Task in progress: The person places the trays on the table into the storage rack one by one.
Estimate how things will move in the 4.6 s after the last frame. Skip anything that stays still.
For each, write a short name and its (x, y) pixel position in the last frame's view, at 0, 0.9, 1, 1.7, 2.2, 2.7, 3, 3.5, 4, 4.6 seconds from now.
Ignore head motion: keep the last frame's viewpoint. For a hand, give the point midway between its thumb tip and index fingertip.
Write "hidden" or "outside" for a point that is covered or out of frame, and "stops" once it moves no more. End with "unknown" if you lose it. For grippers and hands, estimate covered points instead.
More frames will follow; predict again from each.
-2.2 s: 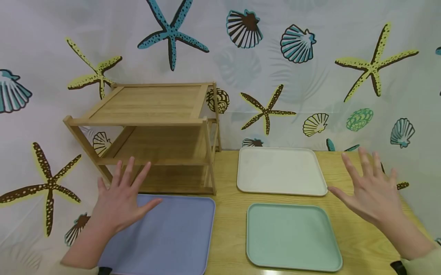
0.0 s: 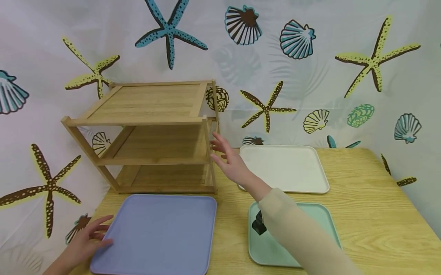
lavender blue tray: (160, 231) (157, 232) (157, 232) (151, 230) (132, 213) (120, 199) (115, 184) (111, 174) (98, 165) (112, 143)

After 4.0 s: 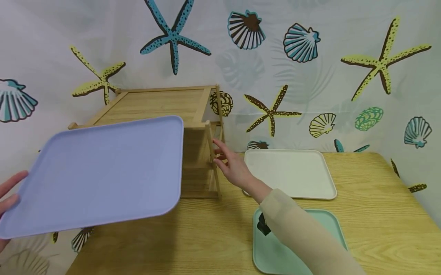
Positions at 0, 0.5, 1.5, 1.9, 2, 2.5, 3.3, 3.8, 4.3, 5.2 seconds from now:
lavender blue tray: (102, 170) (115, 148) (132, 125) (135, 123) (133, 123) (139, 116) (149, 106) stops
left hand: (36, 176) (50, 156) (69, 133) (72, 135) (75, 139) (79, 139) (89, 126) (94, 123) (81, 148) (95, 149)

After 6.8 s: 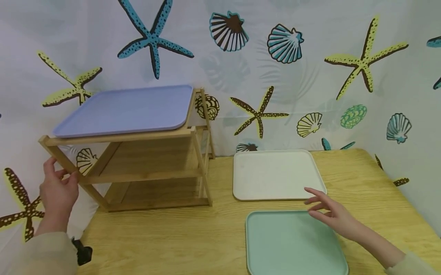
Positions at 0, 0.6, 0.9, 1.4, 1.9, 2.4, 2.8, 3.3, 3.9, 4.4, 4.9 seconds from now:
mint green tray: (294, 244) (294, 244) (293, 243) (291, 242) (285, 234) (255, 229) (222, 224) (191, 214) (170, 200) (151, 191) (151, 172)
right hand: (287, 193) (307, 223) (305, 226) (303, 220) (302, 215) (279, 209) (252, 204) (227, 198) (203, 194) (181, 187) (177, 172)

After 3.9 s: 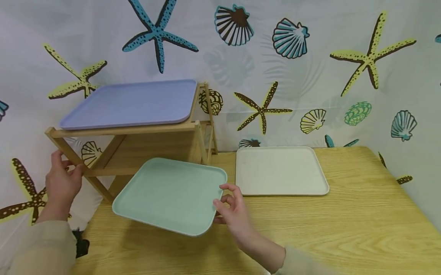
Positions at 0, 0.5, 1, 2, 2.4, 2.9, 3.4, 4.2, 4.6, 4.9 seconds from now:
mint green tray: (174, 193) (154, 185) (154, 166) (154, 162) (157, 154) (157, 149) stops
right hand: (206, 188) (185, 181) (180, 167) (171, 178) (176, 164) (174, 156) (178, 163) (259, 175) (291, 160) (302, 161)

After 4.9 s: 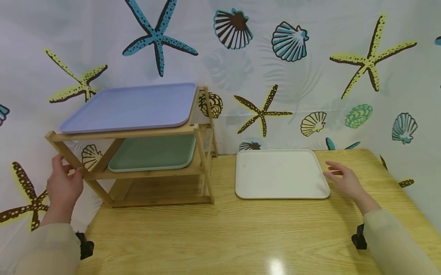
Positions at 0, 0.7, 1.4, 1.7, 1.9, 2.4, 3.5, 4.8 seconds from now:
white tray: (281, 173) (281, 173) (281, 174) (283, 174) (284, 175) (283, 174) (275, 221) (164, 240)
right hand: (302, 163) (301, 174) (303, 175) (305, 174) (305, 174) (303, 172) (314, 214) (203, 237)

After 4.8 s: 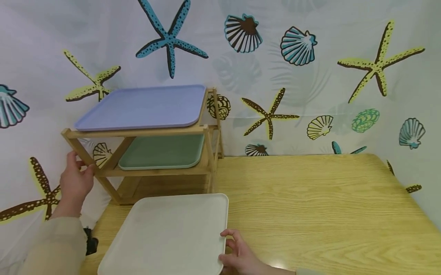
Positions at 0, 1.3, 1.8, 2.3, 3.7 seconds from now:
white tray: (172, 236) (170, 191) (170, 191) (171, 187) (169, 185)
right hand: (209, 235) (195, 197) (194, 203) (193, 200) (194, 193)

